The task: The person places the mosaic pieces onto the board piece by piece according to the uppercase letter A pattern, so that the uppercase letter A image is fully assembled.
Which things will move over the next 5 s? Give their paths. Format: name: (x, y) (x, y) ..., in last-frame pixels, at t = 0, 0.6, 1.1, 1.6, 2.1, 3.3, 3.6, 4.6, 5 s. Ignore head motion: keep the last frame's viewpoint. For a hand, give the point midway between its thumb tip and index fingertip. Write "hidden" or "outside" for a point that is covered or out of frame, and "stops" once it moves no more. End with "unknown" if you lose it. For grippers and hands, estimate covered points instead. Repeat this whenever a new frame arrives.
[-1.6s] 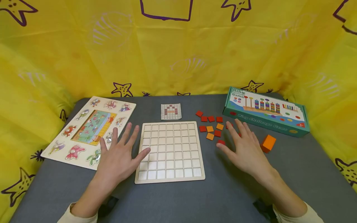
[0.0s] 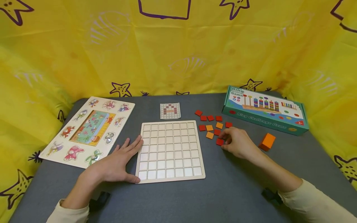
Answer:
red square mosaic tile: (220, 142) (218, 139) (206, 132) (191, 126) (176, 125) (170, 125) stops
right hand: (220, 144) (218, 141) (205, 133) (188, 128) (175, 126) (168, 127) (168, 127) (172, 123) (184, 115)

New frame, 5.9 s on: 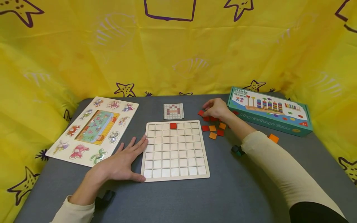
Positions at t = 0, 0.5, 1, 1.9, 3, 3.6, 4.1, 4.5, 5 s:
red square mosaic tile: (201, 113) (201, 113) (201, 113) (199, 114) (186, 127) (182, 130) stops
right hand: (201, 112) (199, 114) (200, 113) (198, 114) (184, 129) (180, 132) stops

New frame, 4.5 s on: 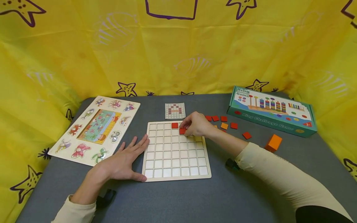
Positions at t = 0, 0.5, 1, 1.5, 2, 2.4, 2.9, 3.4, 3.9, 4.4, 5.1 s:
red square mosaic tile: (206, 128) (206, 128) (206, 128) (206, 128) (206, 128) (206, 128) (207, 128) (206, 127) (201, 126) (191, 127) (174, 131)
right hand: (180, 133) (180, 133) (186, 126) (199, 123) (205, 127) (205, 130) (206, 129) (205, 128) (199, 127) (189, 129) (172, 132)

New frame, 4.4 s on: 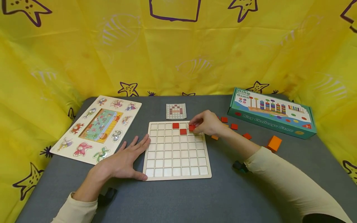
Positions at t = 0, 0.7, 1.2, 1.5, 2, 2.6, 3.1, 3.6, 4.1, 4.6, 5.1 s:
red square mosaic tile: (192, 128) (175, 130) (170, 131) stops
right hand: (190, 130) (173, 132) (169, 133) (168, 134) (167, 134) (166, 134) (167, 133) (171, 131) (180, 126) (194, 121) (205, 119)

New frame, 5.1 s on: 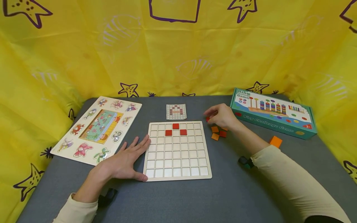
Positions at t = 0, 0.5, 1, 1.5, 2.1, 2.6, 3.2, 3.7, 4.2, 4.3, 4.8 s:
red square mosaic tile: (208, 118) (209, 119) (209, 120) (209, 119) (207, 120) (203, 125) (197, 132) (193, 136) (192, 138) stops
right hand: (205, 119) (209, 119) (208, 120) (208, 119) (206, 121) (202, 126) (195, 133) (192, 139) (190, 141) stops

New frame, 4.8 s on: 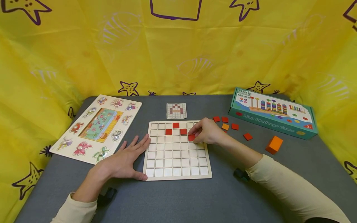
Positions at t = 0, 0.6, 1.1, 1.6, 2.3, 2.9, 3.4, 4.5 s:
red square mosaic tile: (216, 119) (216, 119) hidden hidden (216, 119) (216, 119) (214, 118) (199, 125)
right hand: (190, 140) (190, 137) (197, 131) (209, 125) (215, 121) (215, 120) (212, 120) (196, 126)

